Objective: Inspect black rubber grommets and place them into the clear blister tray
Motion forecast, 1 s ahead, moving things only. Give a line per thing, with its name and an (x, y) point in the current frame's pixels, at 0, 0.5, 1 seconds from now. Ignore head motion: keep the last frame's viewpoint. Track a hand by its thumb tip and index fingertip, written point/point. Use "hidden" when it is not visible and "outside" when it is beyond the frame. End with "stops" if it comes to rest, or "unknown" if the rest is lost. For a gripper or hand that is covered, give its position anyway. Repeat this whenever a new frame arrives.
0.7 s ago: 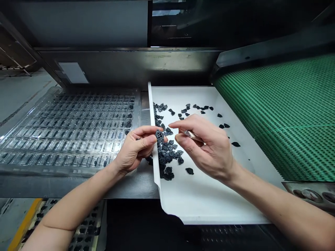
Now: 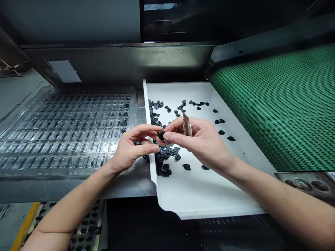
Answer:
black rubber grommet: (161, 135) (155, 135) (153, 132)
small metal trimming knife: (187, 127) (182, 132) (177, 137)
left hand: (161, 148)/(160, 130) (156, 136)/(158, 129) (154, 133)/(156, 127)
right hand: (160, 137)/(166, 138) (173, 128)/(165, 124) (165, 138)/(159, 123)

